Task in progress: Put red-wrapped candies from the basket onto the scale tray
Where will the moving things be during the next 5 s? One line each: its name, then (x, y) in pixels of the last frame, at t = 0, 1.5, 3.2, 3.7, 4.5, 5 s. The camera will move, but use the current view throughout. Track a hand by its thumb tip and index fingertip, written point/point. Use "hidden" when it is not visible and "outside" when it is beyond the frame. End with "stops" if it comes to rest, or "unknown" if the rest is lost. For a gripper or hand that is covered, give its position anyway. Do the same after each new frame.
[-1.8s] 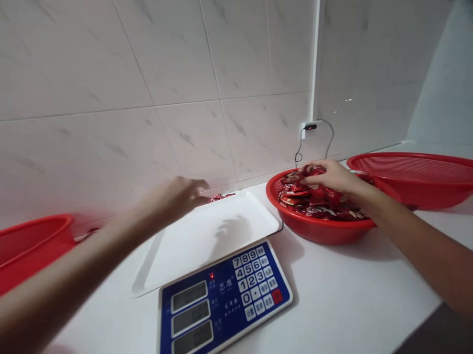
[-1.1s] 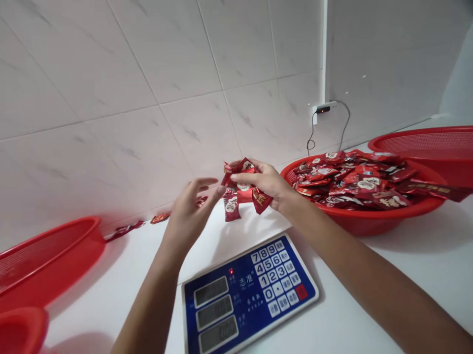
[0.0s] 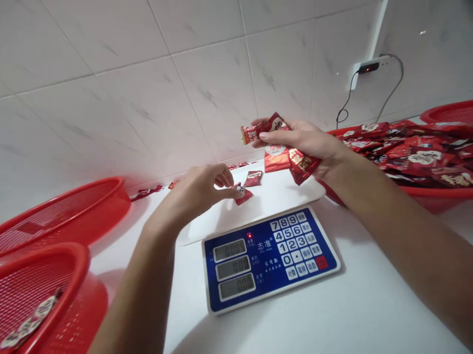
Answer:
handful of small red candies: (285, 148) (269, 163) (244, 178) (243, 189) stops
large red and gold snack packet: hidden hidden hidden hidden (297, 118) (328, 107)
left hand: (243, 188)/(233, 187) (290, 181)/(270, 152) (247, 169)/(239, 164) (215, 191)/(211, 184) (240, 144)/(228, 127) (242, 152)/(234, 153)
right hand: (259, 136)/(255, 127) (251, 126)/(255, 135) (238, 141)/(236, 138) unknown

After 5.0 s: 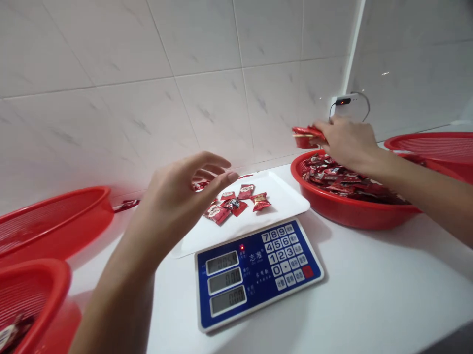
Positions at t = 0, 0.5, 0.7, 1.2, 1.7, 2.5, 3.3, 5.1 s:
handful of small red candies: (236, 204) (236, 204) (236, 204) (236, 204) (236, 204) (236, 204) (236, 204) (247, 196)
dark red candy with round white label: hidden hidden hidden (275, 162) (249, 177) (254, 147) (343, 151) hidden
left hand: (240, 175)/(231, 174) (244, 183)/(235, 184) (247, 186)/(237, 187) (233, 180)/(229, 184) (225, 180)/(223, 184) (228, 181)/(225, 185) (227, 178)/(221, 175) (259, 197)/(257, 193)
right hand: (314, 142)/(307, 139) (314, 188)/(303, 184) (310, 187)/(302, 186) (277, 174)/(279, 168) (245, 198)/(248, 177) (244, 161)/(249, 153) (334, 167)/(340, 160) (263, 174)/(258, 179)

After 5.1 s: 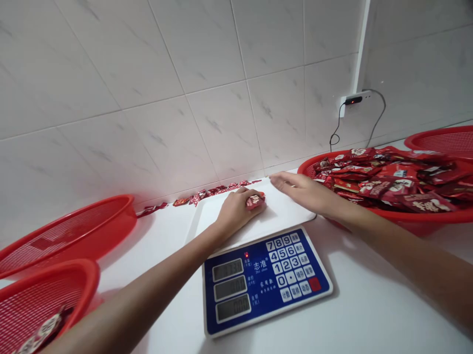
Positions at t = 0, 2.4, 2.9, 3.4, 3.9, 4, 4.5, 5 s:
handful of small red candies: (254, 202) (151, 176) hidden hidden hidden hidden hidden hidden
small flat red packet with gold print: hidden hidden hidden hidden (233, 162) (235, 176) (252, 213) (252, 213)
red packet with pale gold stripes: hidden hidden hidden hidden (253, 183) (251, 198) (266, 166) (219, 177)
red packet with pale gold stripes: hidden hidden hidden hidden (262, 192) (269, 201) (284, 178) (258, 188)
left hand: (266, 203)/(264, 198) (178, 181)/(173, 184) unknown

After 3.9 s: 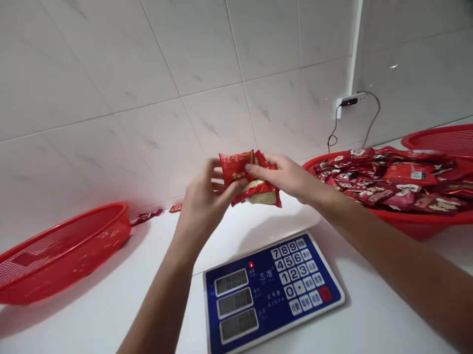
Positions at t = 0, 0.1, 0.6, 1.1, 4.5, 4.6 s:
small flat red packet with gold print: (236, 167) (238, 181) (257, 219) stops
red packet with pale gold stripes: (256, 189) (254, 203) (270, 167) (223, 175) (231, 220) (231, 220)
red packet with pale gold stripes: (266, 198) (274, 207) (288, 181) (264, 194) (111, 160) (128, 162)
left hand: (250, 181)/(238, 170) (240, 193)/(237, 190) (222, 203)/(215, 206) (233, 184)/(217, 183) (146, 177)/(136, 158) (155, 179)/(146, 158)
right hand: (243, 167)/(243, 172) (240, 182)/(244, 188) (264, 159)/(273, 166) (242, 175)/(247, 173) (258, 138)/(257, 144) (263, 133)/(263, 137)

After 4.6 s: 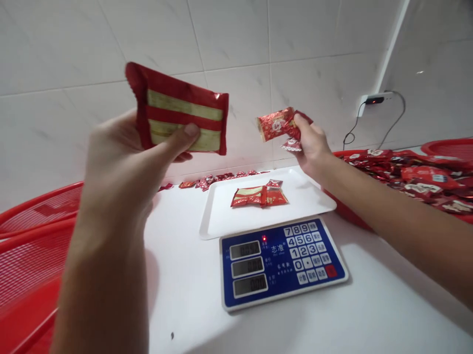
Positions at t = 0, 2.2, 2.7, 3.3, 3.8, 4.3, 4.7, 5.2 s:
red packet with pale gold stripes: (181, 113) (204, 128) (224, 153) (206, 137) (219, 155) (234, 180) (224, 192) (224, 192)
bunch of shiny red and gold packets: (279, 125) hidden (366, 138) (275, 153) (301, 180) (313, 187) (327, 193) (336, 192)
small red and white candies: (274, 184) (274, 184) (274, 184) (274, 184) (278, 180) (290, 177) (297, 180) (303, 175)
left hand: (201, 134)/(195, 114) (219, 142)/(215, 131) (231, 159)/(226, 149) (223, 141)/(224, 133) (223, 158)/(220, 153) (238, 183)/(239, 169) (216, 153)/(214, 143) (220, 149)/(222, 145)

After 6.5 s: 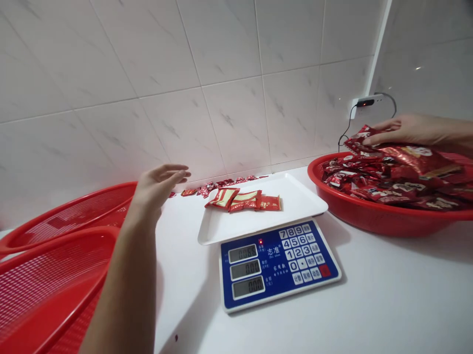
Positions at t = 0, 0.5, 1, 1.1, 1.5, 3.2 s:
bunch of shiny red and gold packets: (414, 159) (414, 188) (332, 150) (338, 148) (366, 173) hidden
left hand: (193, 169)/(193, 168) (227, 182)/(224, 180) (229, 179)/(224, 177) (233, 184)/(227, 177) (263, 212)/(254, 182) (211, 183)/(202, 176)
right hand: (352, 143)/(349, 145) (355, 176)/(364, 167) (328, 128)/(332, 117) (341, 126)/(346, 117) (361, 157)/(365, 149) (301, 141)/(299, 129)

